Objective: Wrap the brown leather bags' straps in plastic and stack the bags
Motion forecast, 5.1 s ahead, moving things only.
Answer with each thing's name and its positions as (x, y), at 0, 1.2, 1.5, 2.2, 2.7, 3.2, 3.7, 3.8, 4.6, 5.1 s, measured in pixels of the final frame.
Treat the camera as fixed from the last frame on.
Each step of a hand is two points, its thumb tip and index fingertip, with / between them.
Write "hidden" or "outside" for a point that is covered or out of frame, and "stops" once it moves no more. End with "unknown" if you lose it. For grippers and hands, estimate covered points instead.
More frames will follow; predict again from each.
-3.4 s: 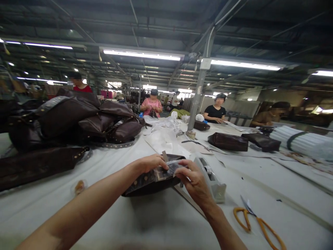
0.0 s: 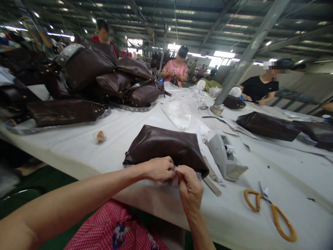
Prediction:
brown leather bag with studded strap: (166, 151) (167, 149) (168, 147) (156, 153) (155, 151) (156, 153) (162, 148) (167, 146) (168, 147) (169, 148)
left hand: (176, 175)/(174, 181) (178, 171)/(176, 176) (176, 173)/(176, 175) (168, 181)/(173, 182) (167, 180)/(171, 180) (168, 179)/(171, 182) (181, 170)/(182, 172) (183, 170)/(183, 171) (184, 170)/(185, 171) (187, 169)/(183, 172)
right hand: (182, 174)/(174, 172) (178, 181)/(176, 172) (178, 177)/(174, 171) (249, 174)/(245, 178) unknown

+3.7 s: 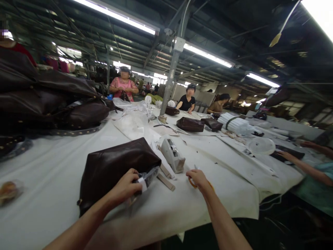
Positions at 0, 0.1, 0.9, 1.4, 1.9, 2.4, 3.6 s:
brown leather bag with studded strap: (119, 171) (124, 167) (126, 167) (126, 168) (126, 168) (127, 167) (125, 178)
left hand: (142, 186)/(143, 188) (144, 184)/(144, 186) (145, 184)/(146, 185) (146, 182)/(144, 186) (148, 185)/(144, 190) (148, 183)/(145, 190) (144, 202)/(146, 186)
right hand: (186, 168)/(191, 176) (184, 171)/(186, 179) (149, 185)/(149, 194) (149, 189)/(147, 195) (148, 193)/(148, 197) (148, 191)/(150, 198) (149, 207)/(144, 217)

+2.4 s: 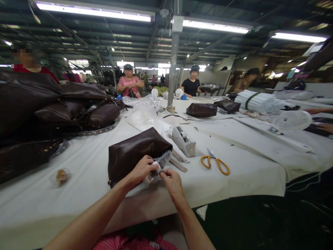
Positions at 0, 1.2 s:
brown leather bag with studded strap: (138, 154) (138, 162)
left hand: (158, 165)/(157, 171) (156, 179)/(157, 168)
right hand: (159, 172)/(162, 177) (160, 182)/(158, 191)

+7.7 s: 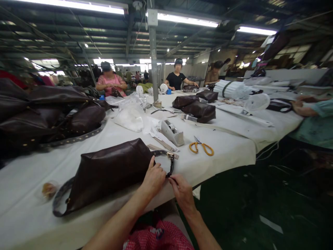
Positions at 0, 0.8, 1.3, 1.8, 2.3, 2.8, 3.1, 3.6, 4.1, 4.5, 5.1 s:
left hand: (164, 175)/(164, 183) (156, 183)/(161, 184) (171, 162)/(172, 162) (171, 162)/(173, 157) (163, 164)/(167, 167) (156, 156)/(159, 158) (162, 157)/(161, 162) (157, 164)/(167, 161) (157, 154)/(161, 157) (157, 155)/(160, 157) (130, 158)/(137, 154)
right hand: (170, 180)/(169, 179) (168, 190)/(167, 195) (170, 157)/(170, 156) (170, 164)/(170, 155) (172, 168)/(166, 161) (169, 168)/(166, 166) (171, 171)/(167, 167) (170, 174)/(166, 166) (171, 175)/(166, 174) (171, 174)/(163, 172) (186, 196)/(186, 199)

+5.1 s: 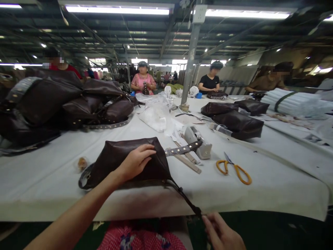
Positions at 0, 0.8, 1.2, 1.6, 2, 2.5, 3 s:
brown leather bag with studded strap: (130, 162) (134, 149) (136, 145) stops
left hand: (150, 157)/(158, 155) (138, 160)/(149, 152) (151, 164)/(156, 163) (162, 164)/(162, 164) (159, 167)/(161, 165) (161, 166)/(161, 165) (158, 163)/(161, 161)
right hand: (203, 219)/(202, 221) (174, 164)/(171, 167) (167, 168)/(164, 172) (162, 174)/(159, 174) (170, 165)/(163, 160) (164, 164)/(163, 165) (156, 183)/(156, 184)

